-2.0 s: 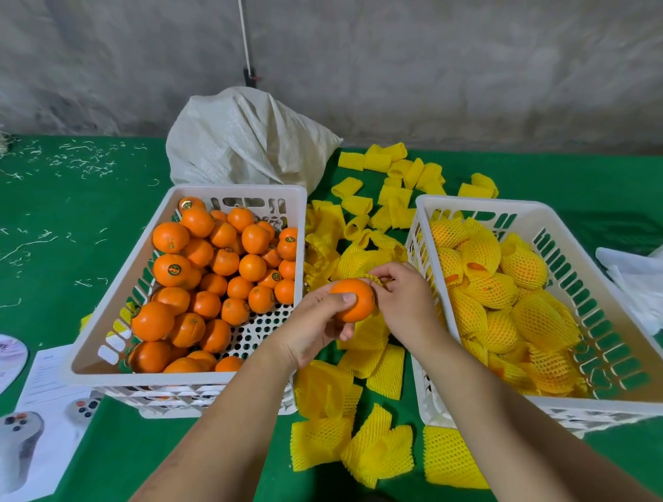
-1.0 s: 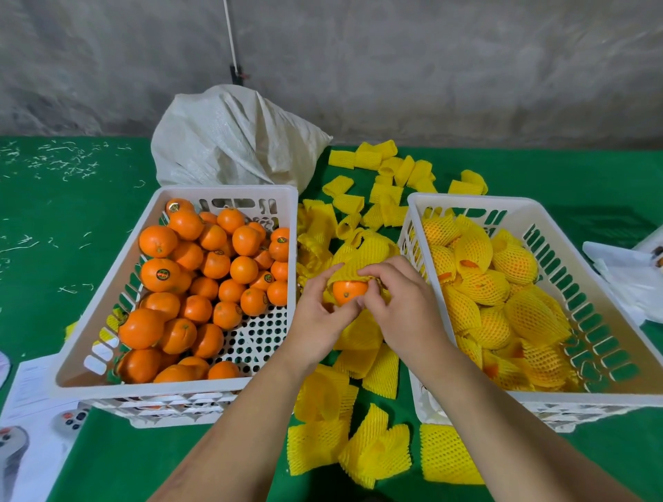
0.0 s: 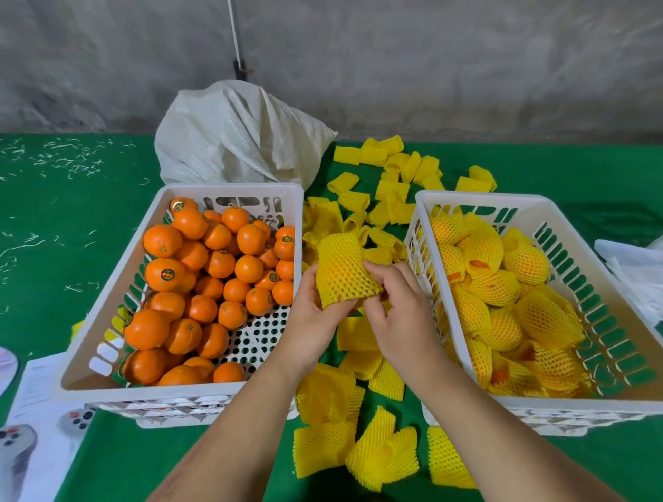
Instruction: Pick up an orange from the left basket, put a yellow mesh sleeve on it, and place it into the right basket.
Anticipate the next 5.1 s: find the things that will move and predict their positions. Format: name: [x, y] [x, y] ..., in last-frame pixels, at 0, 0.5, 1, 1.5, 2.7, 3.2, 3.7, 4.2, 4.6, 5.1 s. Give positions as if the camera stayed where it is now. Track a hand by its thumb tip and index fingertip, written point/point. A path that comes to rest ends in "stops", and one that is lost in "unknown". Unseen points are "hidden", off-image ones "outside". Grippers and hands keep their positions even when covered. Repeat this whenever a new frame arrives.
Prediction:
orange: [347, 281] [344, 277] [338, 272] [374, 285] hidden hidden hidden hidden hidden hidden
yellow mesh sleeve: [344, 270] [344, 274] [336, 272] [369, 293] [481, 321] stops
orange: hidden hidden hidden [274, 373] [274, 373] [271, 331] [269, 295] [365, 297] [369, 292] [373, 302]
yellow mesh sleeve: hidden hidden hidden hidden [360, 331] [360, 331] [357, 315] [377, 289] [384, 292] [379, 288]
left hand: [358, 292]/[338, 262] [361, 298]/[339, 264] [343, 299]/[321, 260] [370, 317]/[358, 267] [283, 285]/[289, 264] unknown
right hand: [374, 290]/[370, 262] [372, 296]/[367, 275] [343, 300]/[352, 278] [351, 272]/[379, 264] [377, 324]/[369, 300] [379, 370]/[374, 365] [370, 328]/[360, 318] [378, 292]/[370, 270] [378, 279]/[372, 266] [371, 278]/[373, 284]

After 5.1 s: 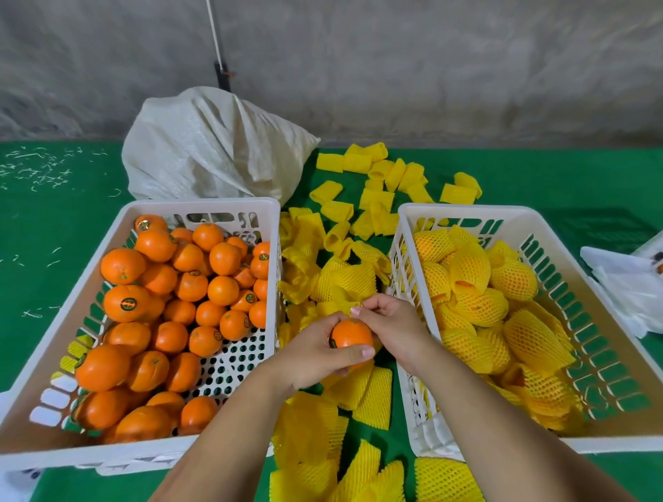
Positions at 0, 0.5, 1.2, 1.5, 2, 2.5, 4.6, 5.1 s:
orange: [351, 337] [335, 318] [328, 306] [313, 303] [328, 296] [341, 303] [439, 247] [439, 247]
yellow mesh sleeve: [360, 314] [359, 311] [346, 289] [328, 281] [331, 290] [339, 292] [438, 246] [438, 246]
left hand: [375, 345]/[367, 319] [360, 326]/[331, 291] [355, 311]/[325, 288] [326, 296]/[312, 280] [342, 302]/[322, 283] [352, 318]/[333, 279] unknown
right hand: [351, 305]/[354, 309] [356, 307]/[356, 299] [361, 311]/[350, 299] [330, 322]/[344, 286] [343, 321]/[338, 306] [374, 305]/[363, 284] [345, 371]/[326, 359] [333, 343]/[323, 325]

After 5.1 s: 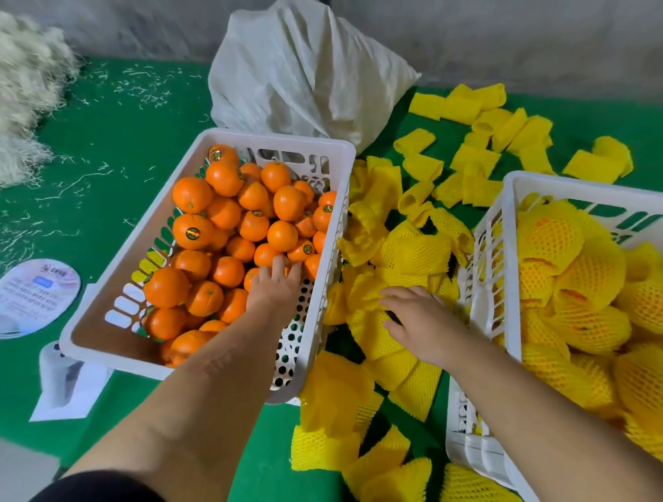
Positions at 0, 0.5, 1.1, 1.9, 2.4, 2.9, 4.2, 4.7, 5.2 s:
orange: [284, 271] [278, 239] [417, 325] [385, 314] [391, 290] [367, 272] hidden hidden hidden
yellow mesh sleeve: [375, 293] [386, 282] [427, 290] [395, 286] [396, 284] [373, 272] [643, 416] stops
orange: [242, 353] [242, 353] [242, 353] [242, 353] [242, 353] [242, 353] hidden hidden [276, 362]
left hand: [285, 300]/[295, 262] [292, 242]/[266, 234] [412, 329]/[415, 294] [401, 309]/[375, 289] [402, 309]/[387, 266] [382, 298]/[353, 245] unknown
right hand: [383, 319]/[377, 297] [397, 292]/[389, 277] [420, 306]/[431, 302] [413, 301]/[414, 296] [403, 317]/[413, 280] [415, 303]/[398, 300] [480, 291]/[505, 260] [400, 399]/[393, 381] [390, 378]/[391, 357]

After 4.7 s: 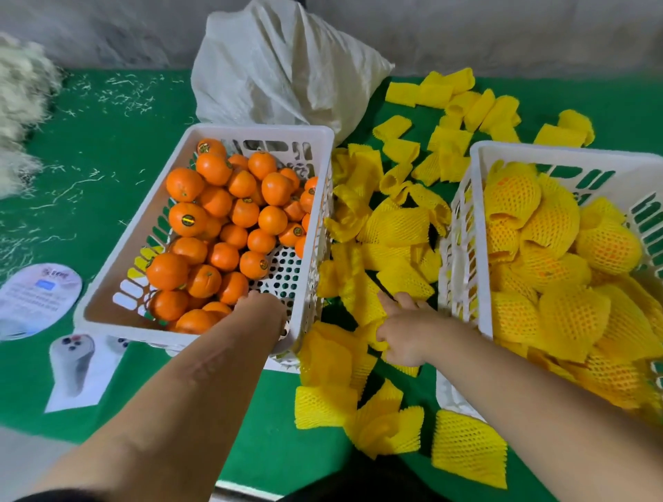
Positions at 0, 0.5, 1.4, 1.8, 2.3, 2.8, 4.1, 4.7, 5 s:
orange: hidden [273, 331] [359, 235] [363, 240] [378, 258] [373, 249] [370, 242] [366, 234] [372, 238]
yellow mesh sleeve: [375, 333] [387, 322] [388, 274] [397, 251] [400, 260] [392, 232] [370, 231] [367, 231] [372, 236]
right hand: [389, 353]/[382, 341] [379, 336]/[380, 320] [392, 229]/[379, 232] [400, 247]/[403, 245] [402, 258]/[408, 251] [397, 243]/[399, 233] [387, 259]/[393, 231] [396, 254]/[393, 242] [382, 271]/[392, 254]

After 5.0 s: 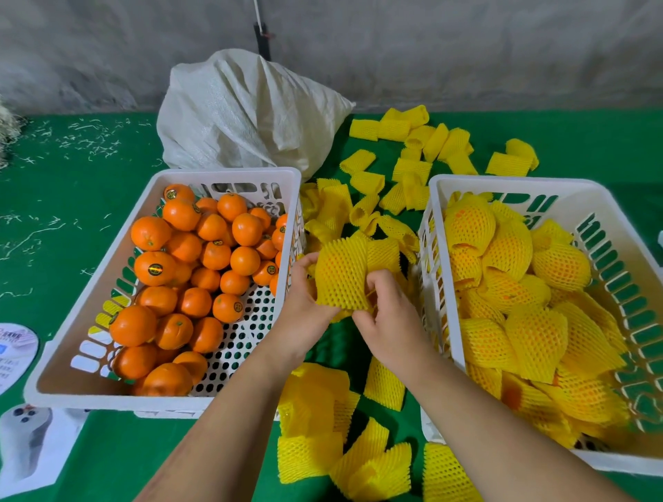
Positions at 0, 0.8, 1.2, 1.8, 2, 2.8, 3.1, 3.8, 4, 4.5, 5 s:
orange: [344, 276] [360, 307] [492, 280] [485, 290] stops
yellow mesh sleeve: [344, 273] [360, 309] [489, 282] [485, 290] stops
orange: [173, 331] [173, 331] [173, 331] [173, 331] [173, 331] [181, 325] [277, 262] [350, 311] [352, 315] [333, 295] [341, 291]
yellow mesh sleeve: hidden hidden hidden [345, 296] [345, 296] [341, 296] [353, 303] [378, 285] [375, 285] [352, 287] [346, 273]
left hand: [360, 297]/[328, 255] [378, 338]/[367, 277] [301, 282]/[287, 255] [282, 278]/[301, 288] [257, 302]/[241, 268] [204, 315]/[199, 292] [305, 262]/[277, 236] [359, 306]/[365, 285] [360, 306]/[367, 288] [360, 291]/[330, 269] [359, 307]/[336, 272]
right hand: [356, 309]/[365, 292] [355, 280]/[363, 274] [483, 256]/[501, 237] [375, 317]/[370, 295] [349, 328]/[342, 327] [349, 316]/[342, 308] [352, 283]/[357, 279] [367, 283]/[375, 260] [361, 289]/[367, 268] [364, 291]/[356, 283] [367, 283]/[359, 270]

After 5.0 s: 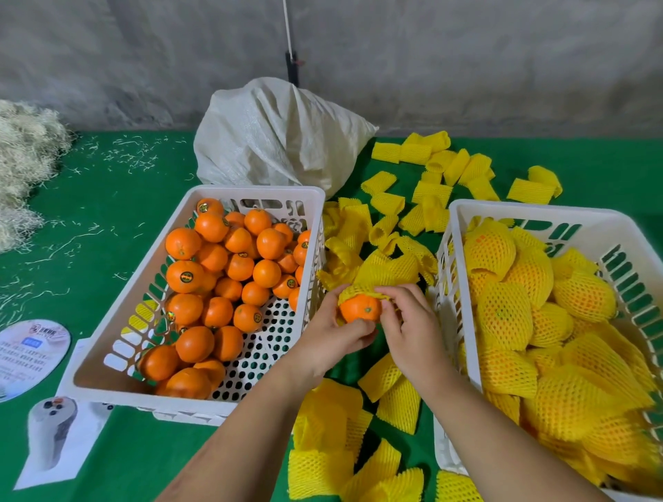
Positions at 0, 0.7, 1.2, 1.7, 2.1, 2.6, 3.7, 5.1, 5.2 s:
orange: [359, 307] [360, 296] [361, 293] [348, 286] [367, 303] [503, 273] hidden hidden hidden
yellow mesh sleeve: [365, 290] [360, 288] [362, 288] [346, 281] [366, 300] [496, 269] [485, 251] stops
yellow mesh sleeve: [379, 377] [379, 377] [379, 377] [379, 377] [379, 377] [379, 377] [364, 345] [360, 315] [362, 320]
left hand: [377, 324]/[355, 289] [379, 314]/[350, 284] [375, 314]/[352, 288] [367, 305]/[344, 277] [374, 331]/[352, 276] [316, 311]/[307, 280] [261, 293]/[248, 254] [254, 286]/[237, 258] [269, 271]/[252, 249]
right hand: [385, 301]/[377, 287] [398, 303]/[390, 300] [389, 308]/[388, 294] [374, 320]/[367, 318] [343, 326]/[360, 290] [468, 308]/[474, 273] [380, 377]/[373, 348] [368, 313]/[360, 305] [369, 309]/[364, 305]

